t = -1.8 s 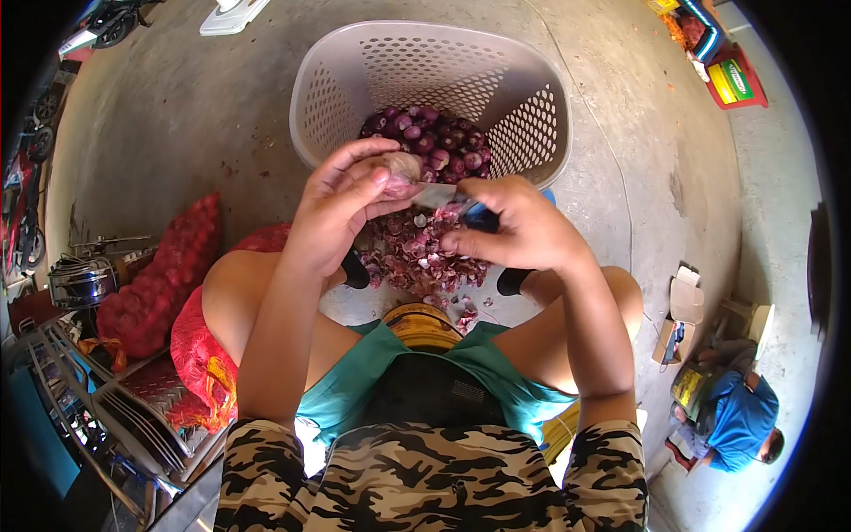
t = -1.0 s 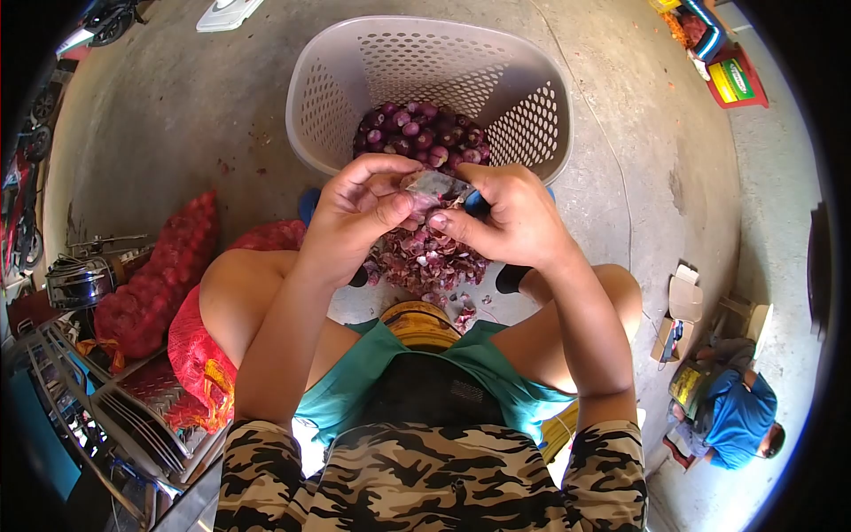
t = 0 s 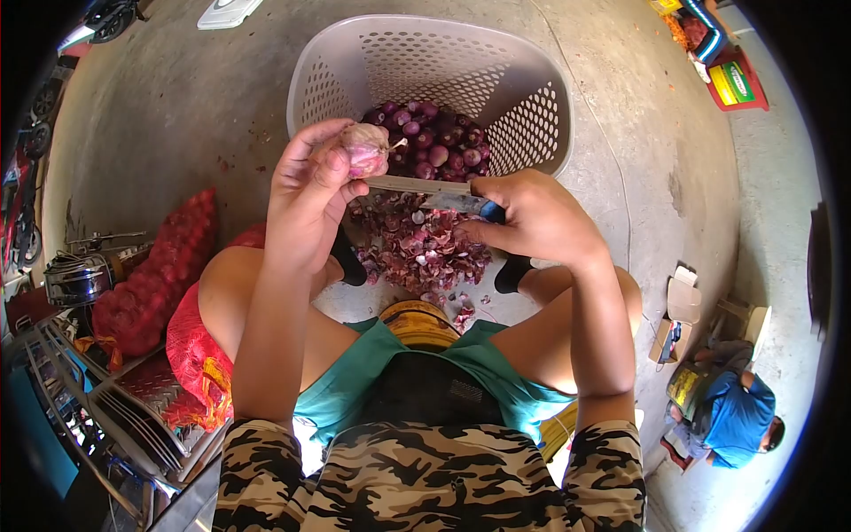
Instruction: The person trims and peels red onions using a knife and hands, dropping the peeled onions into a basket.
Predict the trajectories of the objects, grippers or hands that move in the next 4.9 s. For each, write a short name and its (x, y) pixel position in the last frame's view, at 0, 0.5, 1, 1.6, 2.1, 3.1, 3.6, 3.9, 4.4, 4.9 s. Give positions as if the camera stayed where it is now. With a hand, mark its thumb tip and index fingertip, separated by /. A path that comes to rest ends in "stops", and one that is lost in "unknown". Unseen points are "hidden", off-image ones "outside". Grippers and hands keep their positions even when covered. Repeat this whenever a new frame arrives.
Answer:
red onion: (364, 150) (406, 178) (423, 200) (423, 194) (418, 188) (395, 171) (391, 162) (398, 165) (424, 182) (422, 179)
knife with blue handle: (472, 205) (498, 164) (464, 191) (458, 195) (445, 193) (443, 210) (441, 214) (465, 194) (463, 182) (454, 180)
left hand: (328, 152)/(347, 122) (380, 185)/(392, 148) (401, 213)/(413, 165) (402, 211)/(406, 167) (400, 213)/(399, 162) (384, 191)/(381, 139) (357, 157)/(382, 125) (363, 159)/(388, 135) (388, 178)/(415, 153) (387, 183)/(410, 148)
right hand: (472, 230)/(487, 209) (459, 209)/(474, 175) (435, 234)/(471, 206) (431, 225)/(468, 206) (425, 217)/(447, 215) (442, 194)/(441, 224) (447, 239)/(458, 220) (449, 230)/(478, 202) (434, 215)/(475, 198) (429, 207)/(459, 198)

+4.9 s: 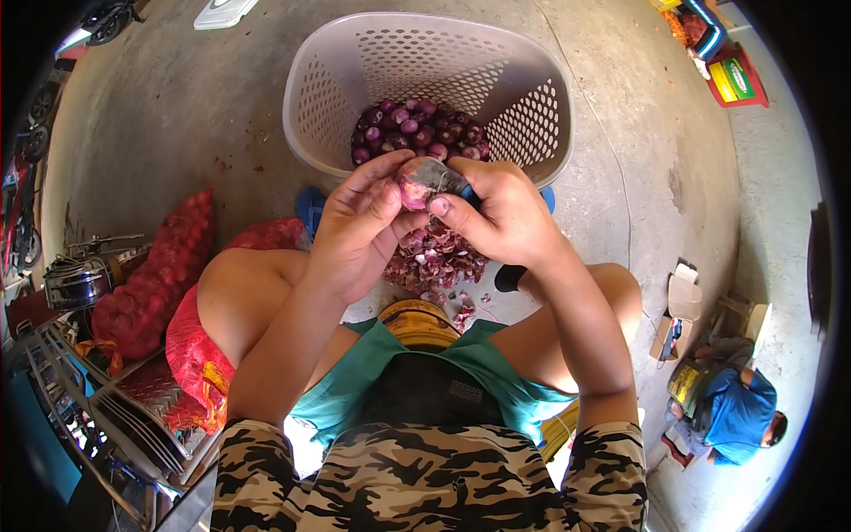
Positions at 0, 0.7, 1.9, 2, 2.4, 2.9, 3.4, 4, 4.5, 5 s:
red onion: (419, 182) (417, 177) (408, 175) (410, 175) (408, 175) (415, 180) (410, 188) (408, 177) (397, 177) (399, 178)
knife with blue handle: (452, 182) (430, 178) (455, 180) (447, 171) (439, 172) (462, 156) (465, 158) (482, 147) (427, 184) (436, 167)
left hand: (383, 187)/(407, 149) (386, 187)/(397, 148) (412, 187)/(399, 145) (413, 190)/(400, 148) (409, 189)/(396, 150) (412, 193)/(405, 152) (433, 212)/(416, 154) (404, 191)/(391, 148) (385, 185)/(381, 155) (388, 187)/(378, 157)
right hand: (427, 211)/(457, 201) (430, 194)/(448, 202) (461, 207)/(475, 206) (456, 202)/(476, 202) (445, 197)/(465, 200) (448, 182)/(465, 174) (443, 187)/(455, 176) (457, 176)/(470, 171) (429, 211)/(443, 195) (438, 197)/(450, 185)

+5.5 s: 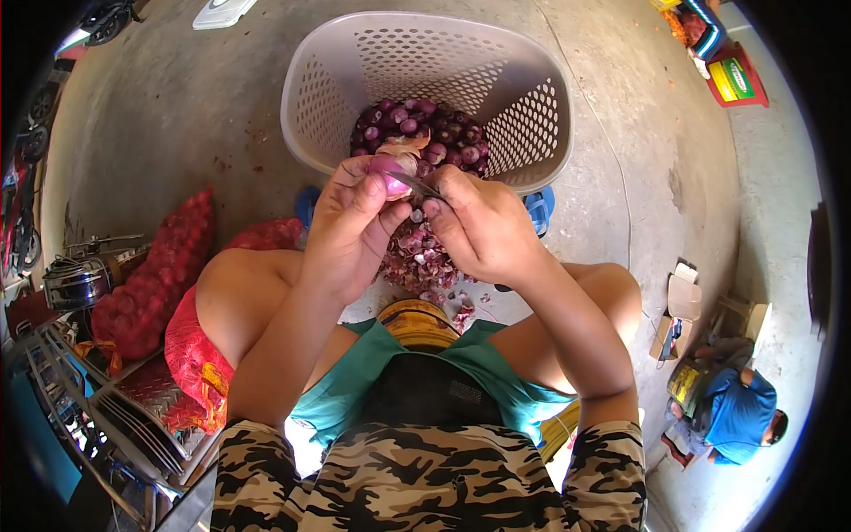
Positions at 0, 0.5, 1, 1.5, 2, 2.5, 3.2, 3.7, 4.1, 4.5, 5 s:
red onion: (391, 176) (395, 176) (393, 176) (406, 183) (410, 184) (412, 185) (416, 204) (384, 185) (380, 177) (383, 181) (386, 182)
knife with blue handle: (424, 188) (426, 180) (432, 179) (470, 152) (472, 154) (484, 147) (478, 142) (465, 178) (442, 168) (419, 180) (420, 179)
left hand: (372, 177)/(381, 157) (377, 179)/(385, 158) (383, 187)/(380, 151) (409, 202)/(386, 162) (419, 208)/(401, 160) (402, 209)/(403, 151) (420, 222)/(404, 141) (369, 175)/(381, 150) (354, 167)/(372, 153) (363, 182)/(364, 166) (363, 187)/(367, 165)
right hand: (428, 214)/(442, 199) (430, 211)/(443, 194) (437, 206)/(452, 196) (440, 189)/(449, 148) (439, 190)/(448, 169) (446, 184)/(448, 156) (440, 181)/(439, 150) (457, 214)/(466, 188) (447, 206)/(451, 173) (420, 215)/(429, 190) (421, 214)/(428, 185)

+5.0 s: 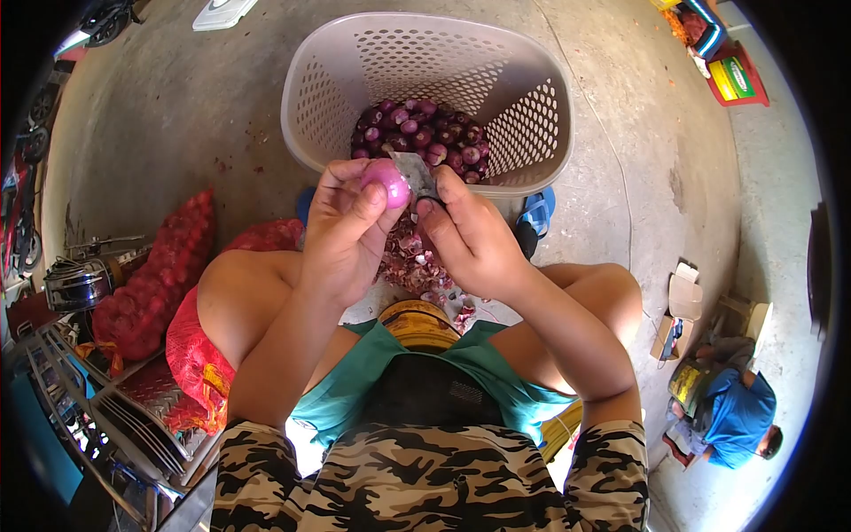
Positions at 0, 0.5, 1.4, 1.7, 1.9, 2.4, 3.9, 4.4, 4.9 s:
red onion: (384, 184) (383, 184) (391, 188) (388, 189) (394, 195) (395, 194) (399, 181) (394, 186) (390, 163)
knife with blue handle: (419, 181) (420, 185) (425, 180) (423, 186) (425, 181) (429, 190) (476, 172) (460, 179) (457, 184)
left hand: (361, 188)/(365, 166) (370, 194)/(364, 162) (388, 203)/(367, 165) (400, 214)/(367, 170) (405, 227)/(372, 176) (409, 227)/(377, 179) (380, 195)/(382, 150) (408, 214)/(384, 157) (399, 172)/(381, 139)
right hand: (420, 216)/(427, 187) (420, 219)/(427, 195) (423, 217)/(428, 198) (423, 221)/(424, 201) (424, 215)/(415, 208) (429, 225)/(428, 206) (451, 207)/(455, 195) (450, 218)/(469, 205) (450, 220)/(471, 208)

